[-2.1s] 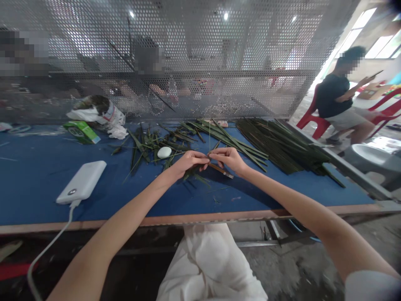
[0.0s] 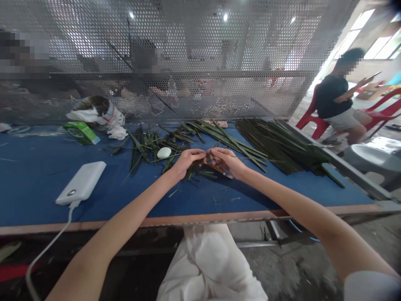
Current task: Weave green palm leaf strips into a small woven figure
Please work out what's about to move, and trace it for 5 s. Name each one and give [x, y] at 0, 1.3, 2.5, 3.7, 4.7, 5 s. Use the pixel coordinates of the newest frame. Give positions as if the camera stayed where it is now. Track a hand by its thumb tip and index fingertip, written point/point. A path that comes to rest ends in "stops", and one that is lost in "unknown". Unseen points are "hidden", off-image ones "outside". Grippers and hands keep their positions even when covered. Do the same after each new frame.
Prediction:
right hand: [212, 152]/[209, 153] [211, 150]/[211, 162] [209, 159]/[205, 159] [210, 154]/[209, 156] stops

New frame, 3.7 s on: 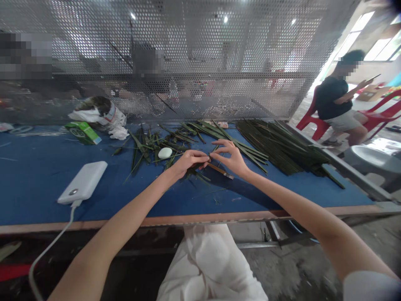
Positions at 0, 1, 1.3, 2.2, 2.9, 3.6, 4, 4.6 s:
left hand: [210, 159]/[208, 164] [209, 158]/[209, 161] [209, 155]/[207, 161] [205, 152]/[204, 156] [204, 150]/[204, 151] [198, 146]/[193, 147] [203, 150]/[197, 149] [205, 153]/[211, 147]
right hand: [211, 154]/[210, 157] [209, 155]/[208, 157] [213, 151]/[210, 156] [222, 140]/[218, 146] [224, 148]/[231, 157] [213, 152]/[217, 161] [215, 149]/[216, 153] [211, 157]/[210, 156]

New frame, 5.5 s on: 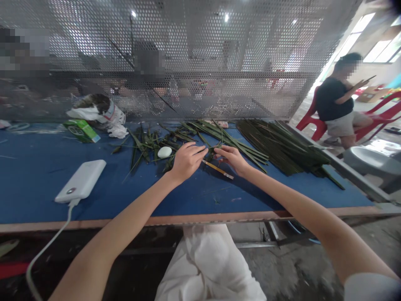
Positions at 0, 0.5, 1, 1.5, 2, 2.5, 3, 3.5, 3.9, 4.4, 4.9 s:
small woven green palm leaf figure: [210, 152] [211, 151] [209, 153] [210, 156] [209, 157] stops
left hand: [204, 155]/[211, 152] [208, 153]/[208, 150] [206, 153]/[205, 153] [210, 156]/[208, 157] [210, 158]/[209, 158] [212, 161]/[209, 160] [211, 161]/[209, 159] [210, 162]/[209, 164] stops
right hand: [215, 149]/[215, 153] [216, 150]/[214, 151] [226, 140]/[229, 130] [214, 153]/[212, 154] [211, 155]/[211, 156] [211, 157]/[211, 159] [211, 157]/[211, 160] [208, 158]/[209, 159] [209, 158]/[209, 160] [210, 159]/[209, 161] [210, 155]/[210, 158]

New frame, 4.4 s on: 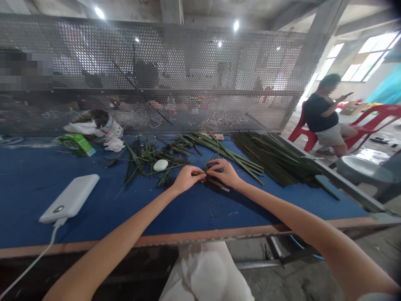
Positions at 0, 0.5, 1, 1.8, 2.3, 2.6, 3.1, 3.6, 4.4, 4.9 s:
left hand: [208, 175]/[207, 178] [206, 173]/[205, 175] [205, 170]/[204, 172] [205, 168]/[204, 164] [203, 166]/[202, 167] [204, 165]/[205, 164] [204, 166]/[204, 167] [203, 166]/[203, 167] [202, 166]/[202, 169] [206, 171]/[206, 173]
right hand: [207, 171]/[207, 173] [207, 168]/[207, 170] [210, 164]/[209, 163] [208, 167]/[209, 171] [208, 167]/[210, 172] [206, 169]/[210, 175] [207, 168]/[210, 175] [207, 168]/[212, 175] [221, 153]/[222, 147] [208, 172]/[208, 172]

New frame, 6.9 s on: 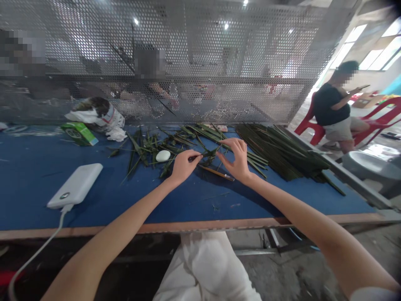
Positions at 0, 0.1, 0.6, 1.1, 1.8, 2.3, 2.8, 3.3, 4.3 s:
small woven green palm leaf figure: [207, 157] [208, 157] [209, 156] [210, 159] [210, 161] [209, 161] [208, 169] [207, 164] [207, 164]
left hand: [203, 156]/[204, 158] [204, 156]/[205, 158] [204, 156]/[203, 159] [207, 163]/[206, 164] [209, 166]/[210, 168] [204, 154]/[204, 153] [212, 167]/[210, 168] [209, 161]/[207, 158] [208, 160]/[206, 159]
right hand: [219, 152]/[217, 144] [216, 155]/[214, 147] [214, 155]/[215, 155] [212, 155]/[217, 165] [211, 159]/[212, 166] [212, 159]/[212, 166] [208, 171]/[210, 178] [209, 164]/[209, 168] [210, 162]/[208, 160]

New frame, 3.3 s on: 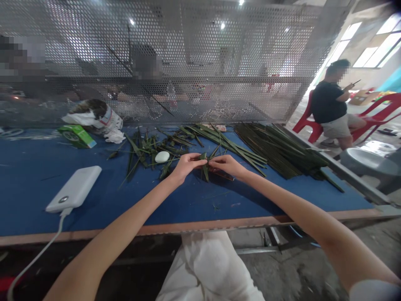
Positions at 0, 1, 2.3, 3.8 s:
right hand: [209, 164]/[208, 168] [210, 162]/[208, 160] [207, 163]/[208, 168] [211, 163]/[206, 162]

